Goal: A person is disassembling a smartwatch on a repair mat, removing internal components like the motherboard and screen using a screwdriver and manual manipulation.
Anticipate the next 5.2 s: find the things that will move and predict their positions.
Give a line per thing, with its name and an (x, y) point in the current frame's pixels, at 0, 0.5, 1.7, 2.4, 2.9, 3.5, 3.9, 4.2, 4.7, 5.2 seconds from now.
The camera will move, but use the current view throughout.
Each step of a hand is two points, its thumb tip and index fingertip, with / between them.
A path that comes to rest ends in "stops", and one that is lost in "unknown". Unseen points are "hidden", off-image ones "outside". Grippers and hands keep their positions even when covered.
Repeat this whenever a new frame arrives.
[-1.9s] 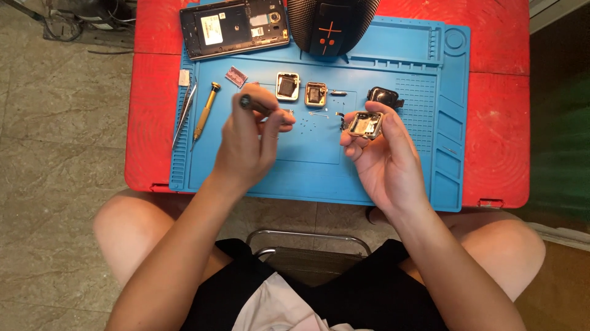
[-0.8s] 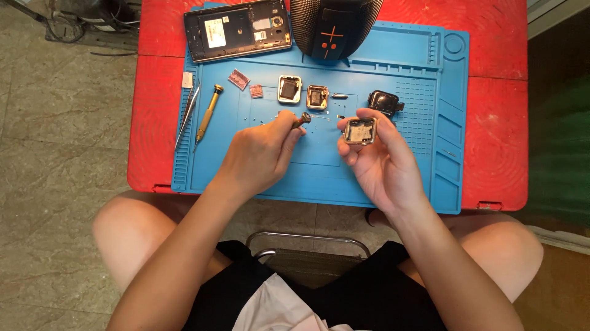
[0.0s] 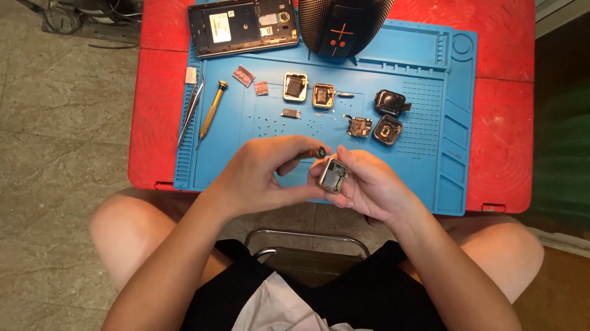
open metal smartwatch case: (334, 176) (330, 181) (325, 158) (317, 163) (317, 164) (322, 159) (318, 166) (316, 170) (317, 172) (316, 165)
bronze screwdriver with reddish top: (312, 154) (321, 166) (283, 143) (285, 154) (290, 167) (305, 179) hidden hidden hidden hidden
left hand: (327, 188)/(324, 158) (329, 197)/(331, 165) (282, 141)/(288, 139) (288, 154)/(288, 153) (307, 164)/(307, 165) (316, 167)/(317, 172) (315, 161)/(339, 161) (312, 152)/(344, 143) (310, 155)/(341, 146) (304, 152)/(310, 136)
right hand: (340, 148)/(312, 171) (326, 144)/(313, 173) (330, 159)/(312, 146) (322, 163)/(314, 155) (321, 163)/(315, 155) (320, 163)/(314, 158) (319, 167)/(314, 163) (318, 162)/(317, 165) (319, 162)/(318, 163) (320, 163)/(314, 157)

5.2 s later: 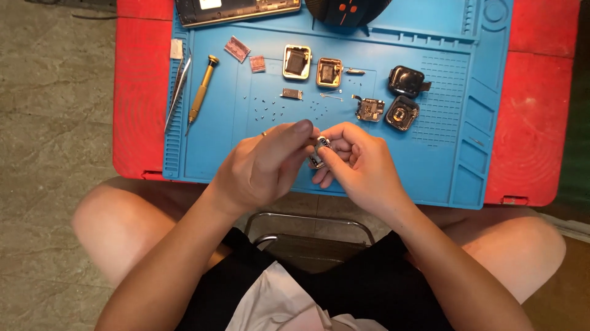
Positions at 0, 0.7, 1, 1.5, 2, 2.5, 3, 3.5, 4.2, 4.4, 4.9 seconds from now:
bronze screwdriver with reddish top: hidden hidden hidden (331, 156) hidden hidden hidden hidden hidden (301, 131) (269, 96)
left hand: (304, 141)/(311, 124) (304, 145)/(331, 140) (318, 142)/(345, 142) (328, 142)/(365, 156) (331, 148)/(354, 161) (319, 146)/(350, 156) (310, 138)/(349, 146) (319, 141)/(342, 146) (311, 134)/(330, 122) (308, 134)/(313, 106) (275, 105)/(236, 39)
right hand: (323, 151)/(316, 143) (319, 151)/(315, 148) (319, 150)/(317, 148) (328, 152)/(323, 155) (318, 154)/(315, 153) (322, 154)/(314, 151) (320, 151)/(314, 152) (321, 149)/(315, 152) (321, 148)/(317, 144) (322, 149)/(315, 142) (318, 149)/(317, 146)

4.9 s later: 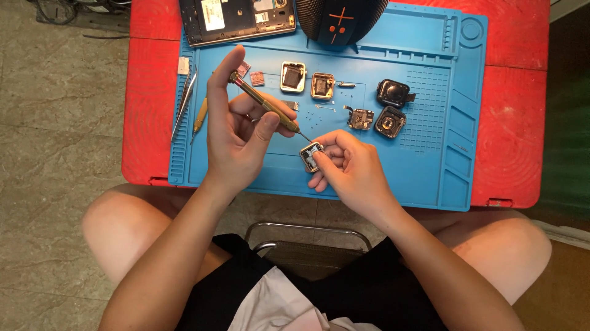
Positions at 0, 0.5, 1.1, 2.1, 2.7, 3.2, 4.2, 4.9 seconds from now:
open metal smartwatch case: (313, 156) (313, 158) (314, 159) (321, 155) (343, 143) (352, 135) (336, 147) (344, 146)
bronze screwdriver with reddish top: (268, 106) (285, 134) (293, 144) (237, 101) (218, 115) (210, 136) stops
curved metal tweezers: (183, 105) (183, 105) (183, 105) (183, 105) (183, 105) (178, 88) (301, 151) (331, 155)
left hand: (274, 113)/(240, 55) (297, 148)/(285, 110) (299, 152)/(292, 128) (250, 105)/(234, 70) (220, 120)/(217, 103) (180, 96)/(174, 96) (310, 151)/(307, 151) (316, 145)/(306, 157)
right hand: (314, 155)/(314, 152) (315, 157)/(312, 151) (317, 157)/(313, 153) (322, 155)/(318, 148) (337, 148)/(324, 118) (371, 123)/(336, 100) (349, 127)/(311, 124) (354, 129)/(332, 129)

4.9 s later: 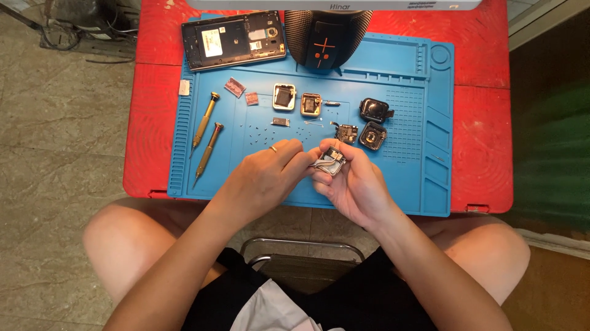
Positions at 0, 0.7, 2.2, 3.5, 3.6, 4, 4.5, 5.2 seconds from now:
open metal smartwatch case: (332, 161) (333, 160) (369, 143) hidden hidden hidden (344, 154) (329, 182)
curved metal tweezers: (314, 165) (312, 161) (308, 153) (283, 145) (284, 149) (273, 147) (279, 141) (298, 163)
left hand: (305, 159)/(297, 170) (306, 156)/(303, 165) (299, 152)/(294, 161) (279, 143)/(290, 138) (281, 146)/(292, 140) (273, 144)/(285, 139) (275, 140)/(286, 132) (321, 174)/(319, 177)
right hand: (340, 145)/(320, 145) (343, 146)/(323, 143) (382, 138)/(365, 119) (328, 153)/(331, 143) (327, 147)/(331, 144) (326, 144)/(335, 146) (323, 145)/(337, 146) (342, 141)/(296, 151)

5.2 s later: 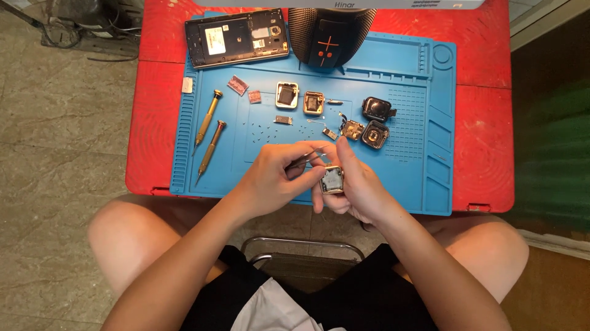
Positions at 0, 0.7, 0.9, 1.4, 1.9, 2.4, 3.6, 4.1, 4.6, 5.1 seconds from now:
open metal smartwatch case: (332, 180) (314, 163) (313, 163) (312, 157) (312, 170) (324, 172) stops
bronze screwdriver with reddish top: (210, 151) (210, 151) (210, 151) (210, 151) (210, 151) (210, 151) (258, 139) (305, 164) (310, 167) (309, 167)
curved metal tweezers: (302, 159) (291, 143) (292, 145) (282, 140) (289, 159) (198, 105) (198, 117) stops
left hand: (324, 171)/(323, 174) (310, 157)/(301, 161) (305, 155)/(300, 162) (301, 150)/(295, 158) (301, 158)/(293, 168) (193, 117)/(192, 101) (254, 132)/(230, 126) (299, 164)/(302, 168) (300, 174)/(307, 181) (300, 174)/(307, 181)
right hand: (346, 139)/(299, 148) (323, 162)/(302, 141) (325, 163)/(302, 142) (310, 173)/(311, 141) (318, 167)/(292, 154) (322, 155)/(310, 159) (320, 147)/(306, 158) (330, 147)/(306, 155) stops

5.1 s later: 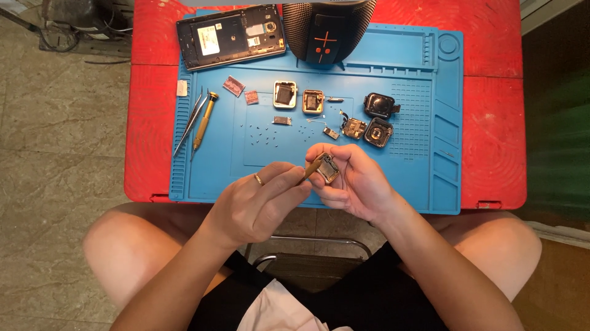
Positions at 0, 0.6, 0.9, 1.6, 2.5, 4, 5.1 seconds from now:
open metal smartwatch case: (326, 168) (329, 167) (330, 169) (333, 172) (332, 175) (334, 174) (337, 175)
left hand: (298, 180)/(306, 188) (303, 173)/(309, 186) (314, 177)/(319, 181) (305, 176)/(317, 181) (308, 182)/(322, 184) (313, 184)/(321, 186) (311, 184)/(324, 182)
right hand: (334, 149)/(306, 157) (336, 150)/(309, 156) (334, 150)/(309, 158) (333, 151)/(300, 159) (333, 154)/(300, 160) (335, 154)/(300, 157) (337, 151)/(294, 160)

